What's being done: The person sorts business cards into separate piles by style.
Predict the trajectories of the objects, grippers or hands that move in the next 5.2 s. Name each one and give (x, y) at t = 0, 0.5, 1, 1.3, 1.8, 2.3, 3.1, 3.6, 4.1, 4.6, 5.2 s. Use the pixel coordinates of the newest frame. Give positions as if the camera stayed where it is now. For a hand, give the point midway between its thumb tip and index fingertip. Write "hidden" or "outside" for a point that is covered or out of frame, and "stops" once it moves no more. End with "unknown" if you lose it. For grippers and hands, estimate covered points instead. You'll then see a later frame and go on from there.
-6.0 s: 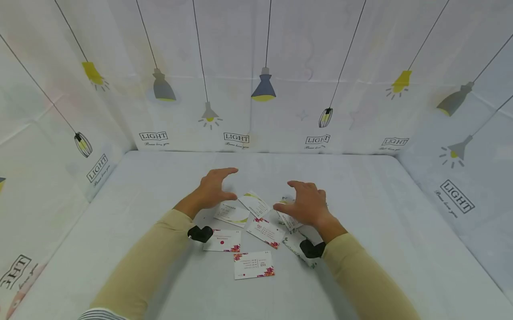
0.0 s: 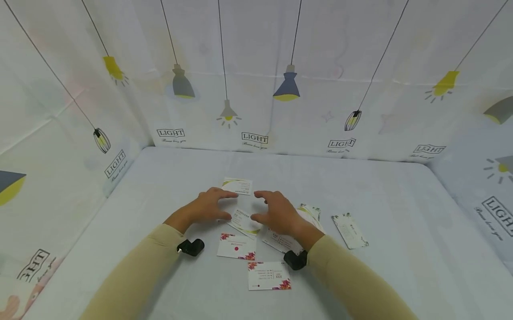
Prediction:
white business card with yellow swoosh: (244, 222) (245, 222) (244, 221) (246, 219) (245, 214) (241, 202) (238, 187) stops
left hand: (242, 206) (243, 215) (242, 216) (242, 215) (241, 212) (238, 197) (234, 183) stops
right hand: (259, 204) (258, 224) (261, 220) (263, 218) (262, 210) (262, 201) (257, 186) stops

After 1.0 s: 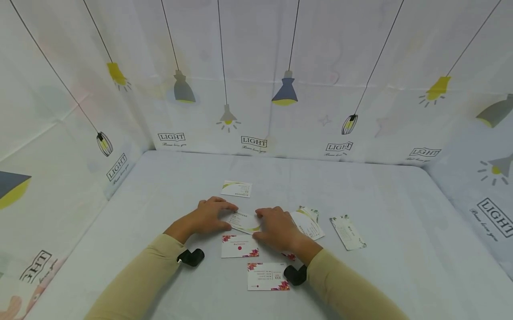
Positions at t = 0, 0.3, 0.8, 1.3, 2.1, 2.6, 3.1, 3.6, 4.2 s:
white business card with yellow swoosh: (244, 223) (245, 221) (244, 216) (241, 204) (238, 190) stops
left hand: (242, 218) (242, 217) (240, 214) (237, 199) (234, 186) stops
right hand: (260, 222) (262, 219) (261, 212) (261, 203) (256, 189) stops

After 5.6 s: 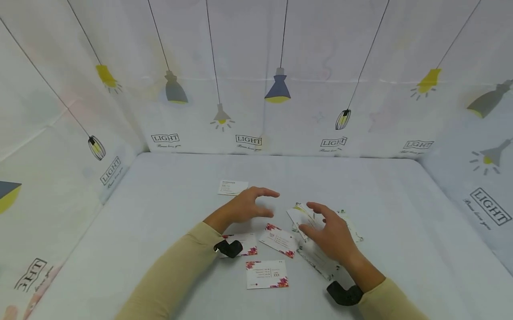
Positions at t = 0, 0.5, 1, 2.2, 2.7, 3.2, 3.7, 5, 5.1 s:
white business card with yellow swoosh: (302, 218) (302, 218) (302, 220) (294, 219) (280, 212) (258, 196) (242, 190) (233, 188) (233, 188)
left hand: (282, 203) (294, 210) (297, 211) (292, 212) (277, 205) (256, 192) (240, 187) unknown
right hand: (308, 212) (316, 226) (314, 226) (310, 223) (299, 213) (277, 196) (260, 188) (251, 187) (252, 187)

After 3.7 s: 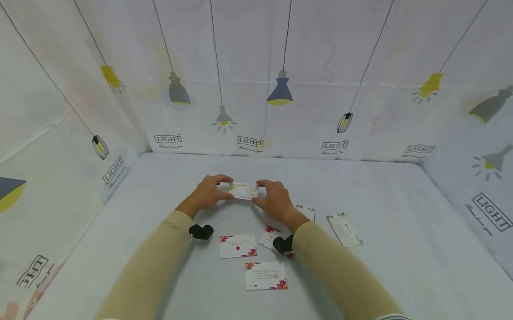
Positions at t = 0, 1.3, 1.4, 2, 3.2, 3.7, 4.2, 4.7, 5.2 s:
right hand: (261, 190) (253, 188) (253, 188) (253, 188) (257, 203) (255, 232) (254, 241) stops

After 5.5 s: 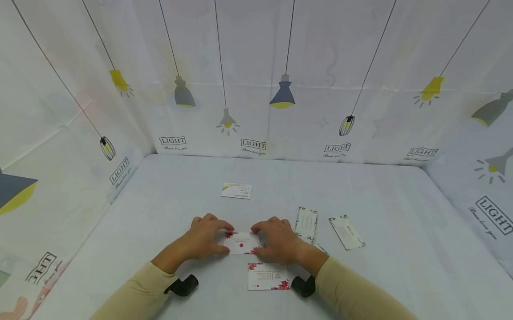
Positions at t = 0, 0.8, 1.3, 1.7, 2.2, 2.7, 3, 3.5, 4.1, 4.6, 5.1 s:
red floral business card with red dot: (242, 243) (247, 231) (260, 212) (267, 202) (267, 196) stops
left hand: (238, 240) (244, 231) (257, 209) (264, 199) (264, 194) (264, 194) (264, 194) (265, 189) (268, 210) (275, 232) (275, 234)
right hand: (258, 239) (266, 229) (279, 212) (284, 202) (284, 196) (283, 195) (283, 195) (285, 193) (293, 207) (294, 239) (296, 243)

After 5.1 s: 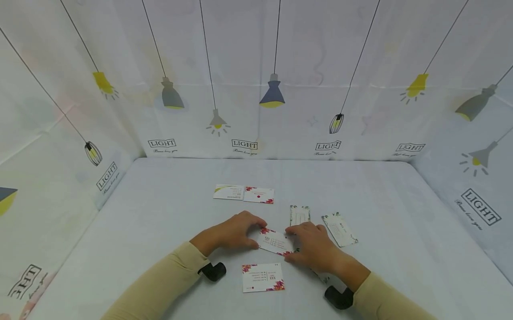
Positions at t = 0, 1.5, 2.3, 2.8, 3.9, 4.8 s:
red floral business card with text: (275, 242) (261, 202) (258, 194) stops
left hand: (268, 234) (256, 199) (255, 193) (254, 192) (255, 204) (259, 262)
right hand: (290, 242) (276, 202) (274, 193) (274, 194) (280, 205) (276, 258)

